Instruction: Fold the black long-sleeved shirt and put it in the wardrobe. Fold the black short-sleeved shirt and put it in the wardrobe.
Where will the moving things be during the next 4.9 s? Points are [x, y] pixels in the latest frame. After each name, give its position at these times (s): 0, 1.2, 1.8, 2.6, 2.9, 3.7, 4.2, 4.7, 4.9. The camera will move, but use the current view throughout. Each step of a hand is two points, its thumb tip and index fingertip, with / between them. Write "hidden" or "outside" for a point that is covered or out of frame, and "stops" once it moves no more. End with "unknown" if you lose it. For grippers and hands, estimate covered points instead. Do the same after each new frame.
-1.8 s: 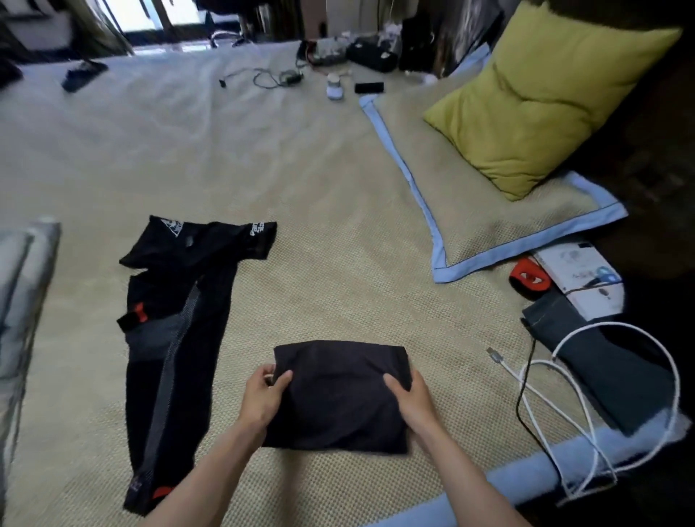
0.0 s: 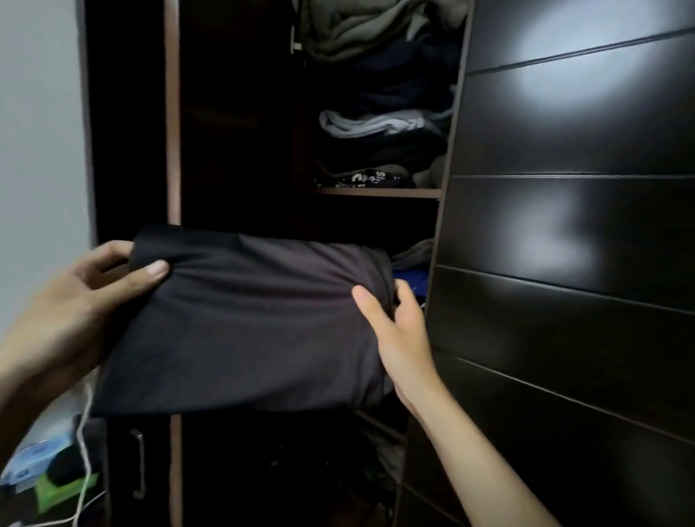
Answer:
folded black long-sleeved shirt: hidden [367, 304] [385, 310] hidden hidden hidden hidden hidden hidden

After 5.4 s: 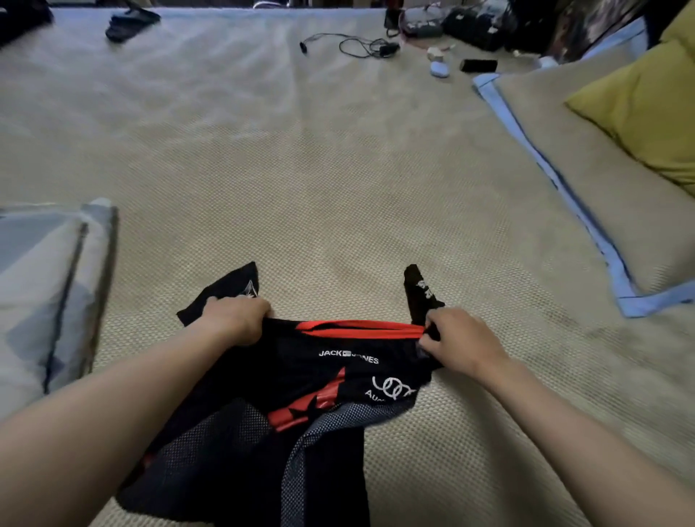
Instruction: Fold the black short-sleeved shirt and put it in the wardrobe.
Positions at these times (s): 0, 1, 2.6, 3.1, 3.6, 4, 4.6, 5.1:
black short-sleeved shirt with red collar: [299, 413] hidden hidden hidden [316, 456] [306, 420] [299, 398] [296, 396]

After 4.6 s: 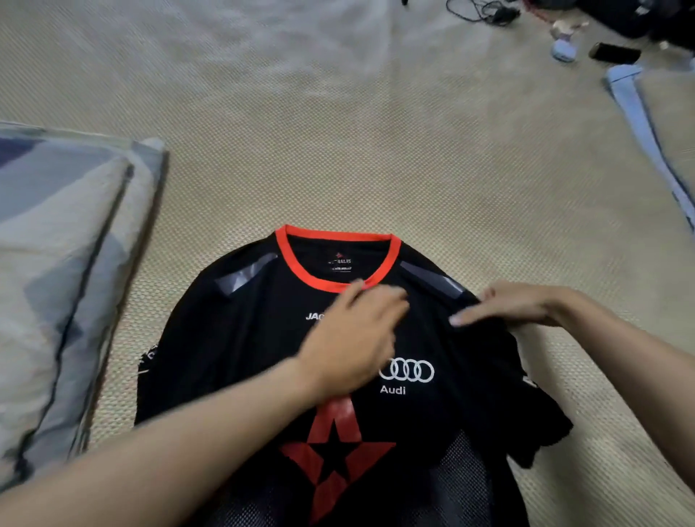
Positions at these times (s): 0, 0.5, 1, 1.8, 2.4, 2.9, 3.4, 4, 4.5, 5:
black short-sleeved shirt with red collar: [337, 424] [332, 417] [336, 419] [350, 445] [347, 438] [343, 446] [307, 461] [332, 450] [330, 464] [347, 524]
left hand: [385, 337]/[396, 304] [428, 377]/[427, 330] [437, 302]/[431, 264] [467, 337]/[468, 296] [325, 316]/[313, 268] [179, 369]/[164, 378] [53, 355]/[0, 365] [21, 377]/[39, 358] [23, 315]/[6, 316] [314, 283]/[287, 280]
right hand: [454, 329]/[477, 338] [524, 342]/[526, 343] [551, 359]/[554, 342] [546, 400]/[593, 357] [507, 390]/[511, 370] [224, 343]/[213, 307] [176, 346]/[181, 295] [78, 452]/[101, 456] [52, 402]/[62, 398] [253, 313]/[281, 308]

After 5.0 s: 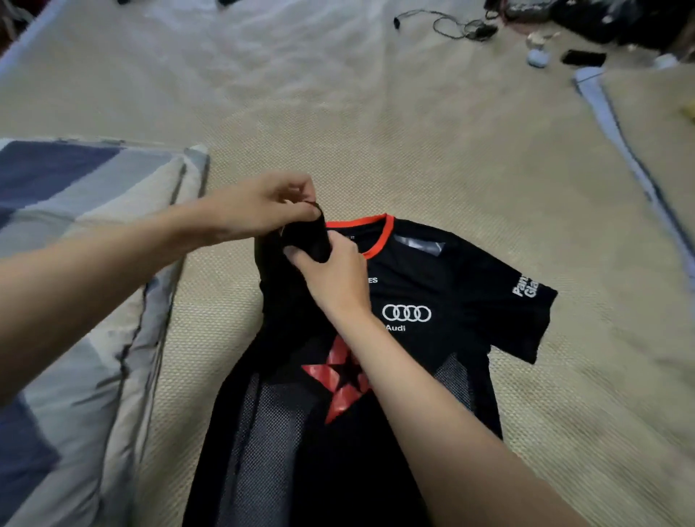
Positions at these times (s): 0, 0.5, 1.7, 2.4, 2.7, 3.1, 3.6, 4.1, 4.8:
black short-sleeved shirt with red collar: [353, 386] [420, 361] [423, 406] [435, 490] [436, 515] [433, 476] [440, 472] [445, 376] [423, 364]
left hand: [326, 218]/[309, 218] [378, 278]/[376, 250] [405, 452]/[382, 435] outside outside outside outside [475, 316]/[474, 283] [376, 258]/[367, 240]
right hand: [286, 247]/[304, 248] [527, 325]/[520, 320] [528, 353]/[566, 356] outside outside outside outside [524, 323]/[498, 325] [459, 342]/[451, 289]

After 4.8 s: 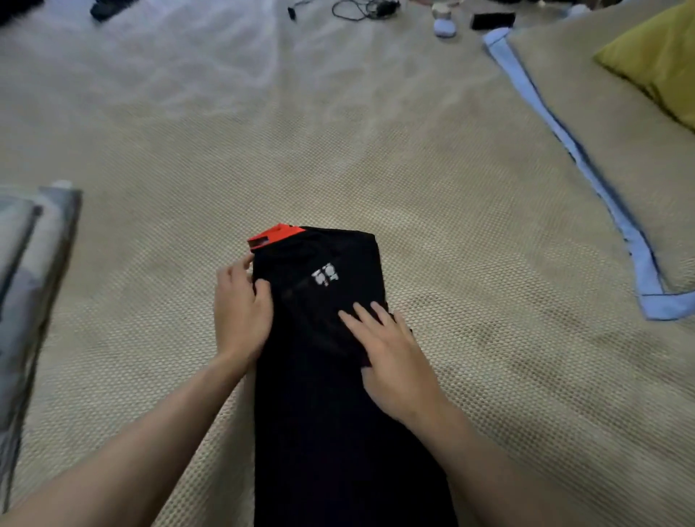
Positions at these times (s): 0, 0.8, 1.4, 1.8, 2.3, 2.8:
black short-sleeved shirt with red collar: [331, 391] [325, 359] outside outside [344, 525] outside
left hand: [260, 280]/[252, 260] [236, 164]/[233, 141] outside [293, 381]/[275, 336] [291, 358]/[284, 352] outside
right hand: [362, 361]/[343, 302] [351, 205]/[354, 183] outside [367, 395]/[375, 340] [372, 371]/[385, 352] outside

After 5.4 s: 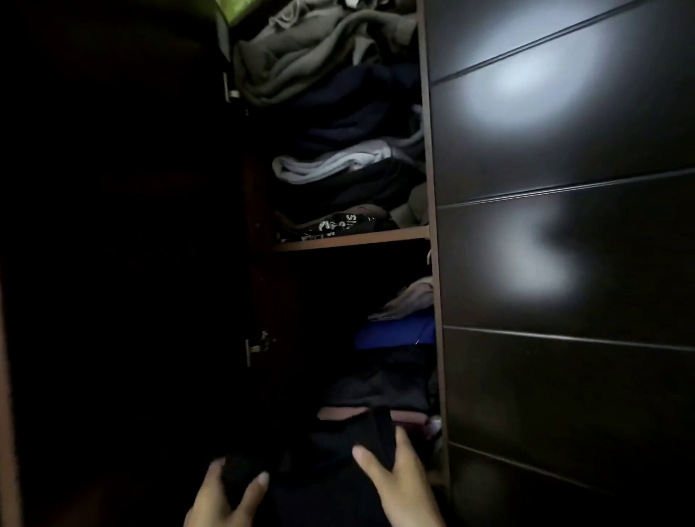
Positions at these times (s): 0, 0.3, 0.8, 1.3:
black short-sleeved shirt with red collar: hidden [354, 351] [361, 372] [369, 377]

